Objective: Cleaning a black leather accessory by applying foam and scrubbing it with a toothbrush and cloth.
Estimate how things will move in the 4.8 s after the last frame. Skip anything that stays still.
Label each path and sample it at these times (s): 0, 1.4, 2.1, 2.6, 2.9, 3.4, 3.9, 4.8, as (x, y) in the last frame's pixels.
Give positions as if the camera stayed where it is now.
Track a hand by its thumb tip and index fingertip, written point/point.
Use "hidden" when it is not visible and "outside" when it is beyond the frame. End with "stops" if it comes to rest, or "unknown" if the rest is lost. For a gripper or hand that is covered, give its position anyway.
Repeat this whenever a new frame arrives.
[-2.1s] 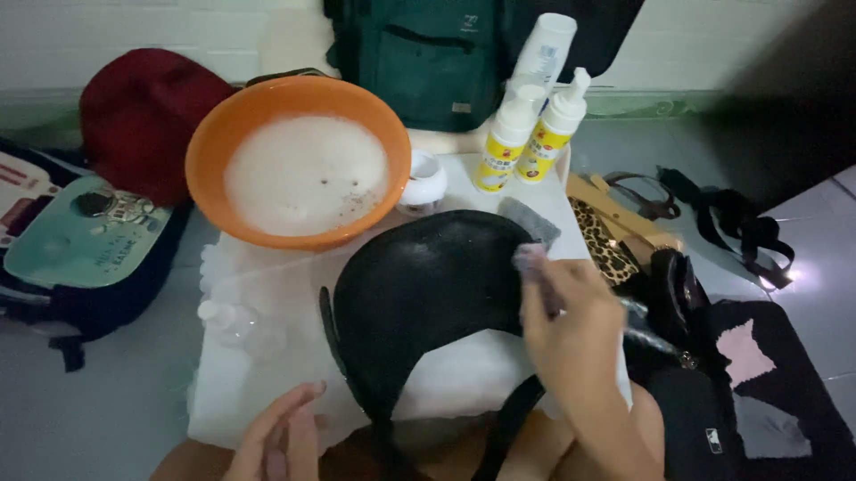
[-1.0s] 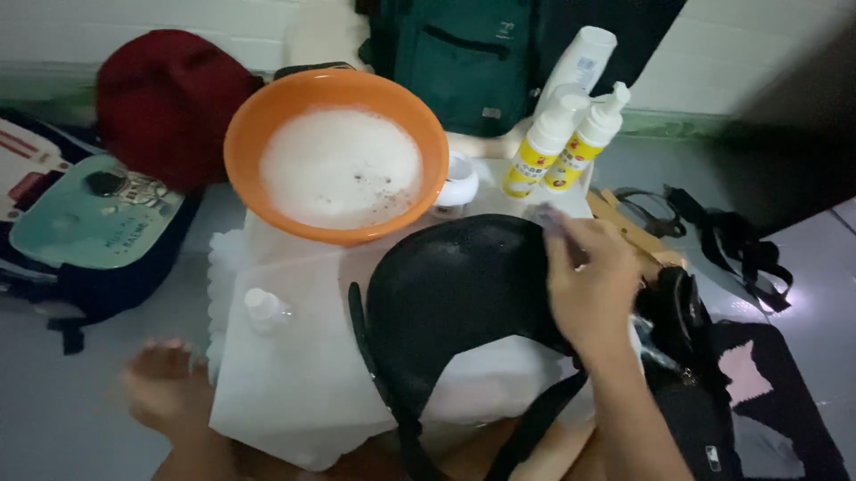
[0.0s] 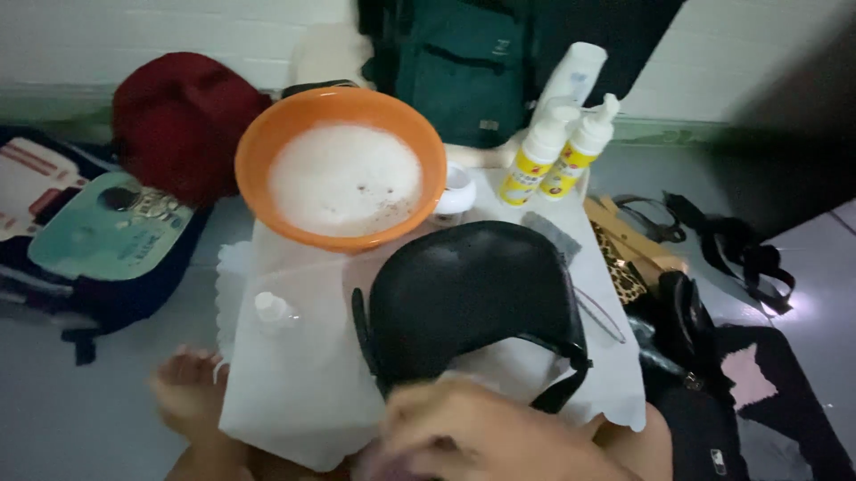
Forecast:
mauve cleaning cloth: (388, 462) (602, 298) (375, 349) (567, 249) (438, 233) (462, 443) (499, 235) (561, 256)
left hand: (160, 374)/(180, 353) (157, 382)/(163, 370) (173, 374)/(184, 362) (154, 385)/(181, 365) (162, 382)/(188, 363) (166, 382)/(190, 364) (156, 382)/(183, 365) (150, 374)/(178, 361)
right hand: (417, 441)/(381, 455) (591, 304)/(588, 293) (394, 384)/(379, 375) (565, 257)/(561, 225) (448, 261)/(423, 230) (466, 416)/(439, 425) (501, 251)/(492, 224) (569, 271)/(560, 240)

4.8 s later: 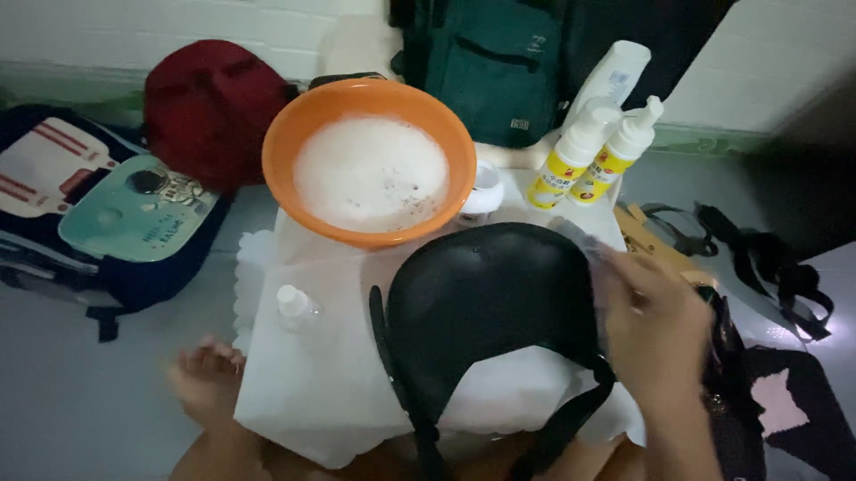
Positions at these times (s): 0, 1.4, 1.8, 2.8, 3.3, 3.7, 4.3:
mauve cleaning cloth: (594, 265) (407, 277) (507, 353) (615, 256) (579, 240) stops
uncapped yellow and white foam pump bottle: (615, 156) (615, 156) (615, 156) (615, 156) (630, 156) (773, 184) (729, 340)
right hand: (608, 282)/(600, 248) (440, 316)/(399, 288) (559, 358)/(530, 343) (672, 264)/(662, 243) (612, 164)/(644, 132) (752, 178)/(773, 170) (728, 333)/(817, 247)

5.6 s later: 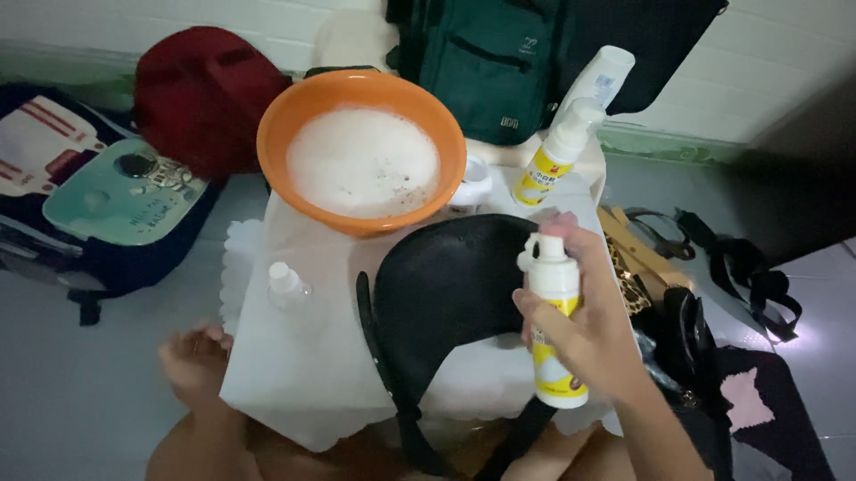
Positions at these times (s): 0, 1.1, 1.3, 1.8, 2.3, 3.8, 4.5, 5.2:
uncapped yellow and white foam pump bottle: (556, 321) (612, 343) (645, 342) (528, 397) (434, 425) (399, 325) (436, 302) (471, 330)
left hand: (170, 342)/(197, 332) (434, 439)/(446, 434) (429, 445)/(440, 439) (480, 407)/(465, 345) (460, 404)/(418, 319) (431, 340)/(454, 250) (460, 307)/(478, 248) (536, 316)/(520, 222)
right hand: (526, 305)/(545, 235) (563, 323)/(593, 243) (597, 323)/(620, 230) (574, 340)/(552, 332) (602, 394)/(526, 340) (630, 326)/(654, 303) (636, 328)/(659, 303) (418, 422)/(434, 348)

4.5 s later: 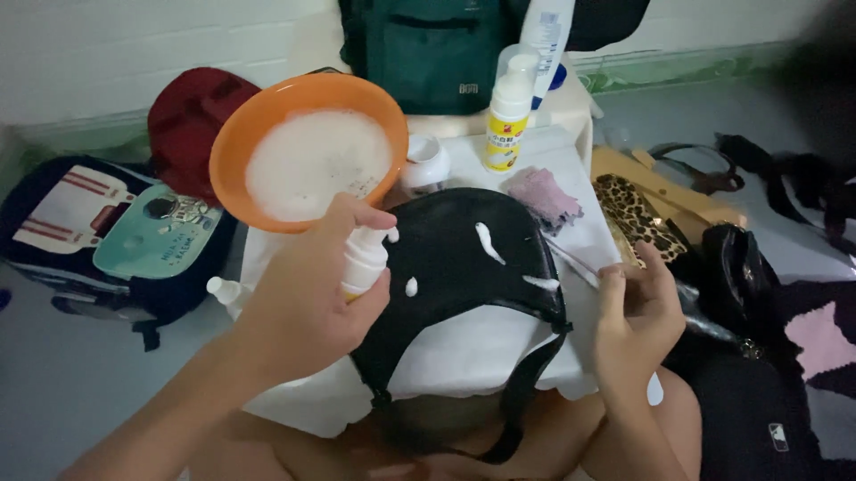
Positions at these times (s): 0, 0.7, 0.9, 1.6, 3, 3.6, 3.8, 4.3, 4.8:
uncapped yellow and white foam pump bottle: (350, 283) (381, 306) (392, 294) (426, 279) (330, 335) (408, 324) (456, 311) (480, 263) (442, 233)
left hand: (380, 284)/(383, 223) (429, 282)/(385, 189) (433, 301)/(384, 183) (452, 286)/(433, 177) (355, 316)/(309, 244) (437, 318)/(414, 231) (480, 300)/(468, 218) (504, 255)/(496, 167) (463, 214)/(449, 141)
right hand: (616, 276)/(640, 245) (345, 401)/(364, 328) (344, 397)/(362, 330) (368, 375)/(384, 317) (287, 437)/(312, 354) (356, 416)/(399, 361) (394, 395)/(408, 352) (418, 354)/(425, 312) (395, 319)/(396, 295)

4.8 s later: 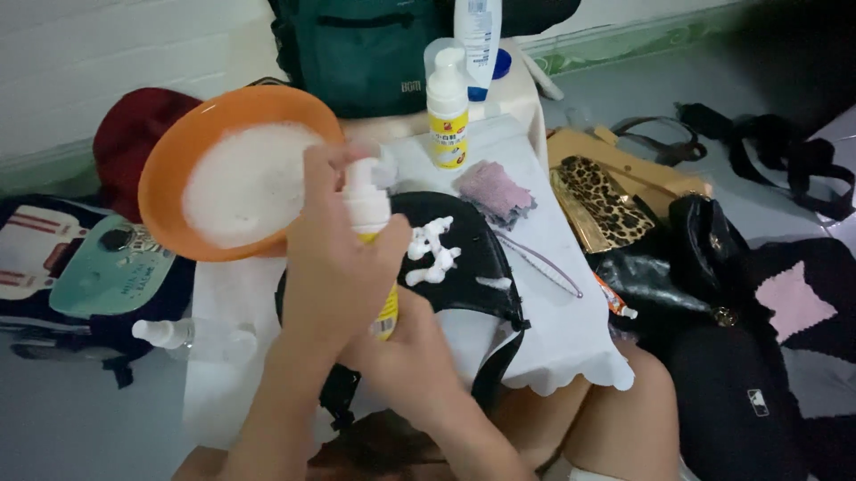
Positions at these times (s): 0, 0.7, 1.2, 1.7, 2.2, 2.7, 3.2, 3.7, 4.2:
uncapped yellow and white foam pump bottle: (370, 249) (307, 289) (345, 317) (388, 317) (383, 315) (390, 367) (543, 88) (502, 107) (502, 107)
pink and white toothbrush: (540, 265) (540, 265) (540, 265) (540, 265) (540, 265) (540, 265) (540, 265) (540, 265) (595, 265)
left hand: (390, 228)/(362, 153) (334, 268)/(280, 189) (376, 302)/(333, 222) (406, 296)/(376, 227) (407, 297)/(373, 233) (425, 368)/(338, 268) (275, 414)/(273, 379) (285, 391)/(289, 386) (303, 398)/(307, 373)
right hand: (335, 342)/(339, 315) (283, 392)/(297, 344) (310, 415)/(320, 365) (349, 415)/(353, 373) (348, 412)/(358, 361) (404, 391)/(403, 338) (509, 140)/(528, 102) (520, 206)/(543, 160) (617, 316)/(610, 301)

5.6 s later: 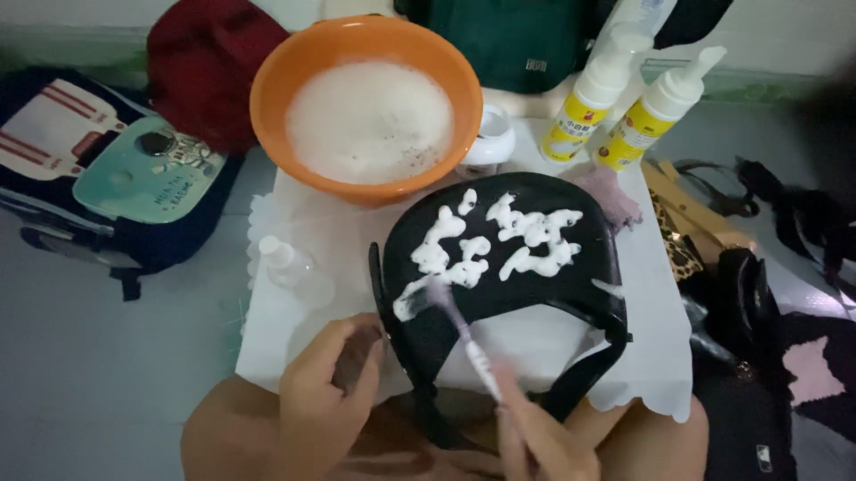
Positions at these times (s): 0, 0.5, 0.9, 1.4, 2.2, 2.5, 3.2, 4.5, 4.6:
pink and white toothbrush: (473, 350) (500, 331) (477, 357) (503, 364) (456, 374) (476, 314) (484, 264) (538, 353) (534, 350)
right hand: (486, 417)/(483, 397) (516, 407)/(515, 363) (613, 399)/(609, 385) (535, 433)/(537, 382) (550, 418)/(552, 373) (524, 381)/(510, 325) (512, 321)/(503, 272) (587, 406)/(560, 356) (575, 413)/(546, 364)

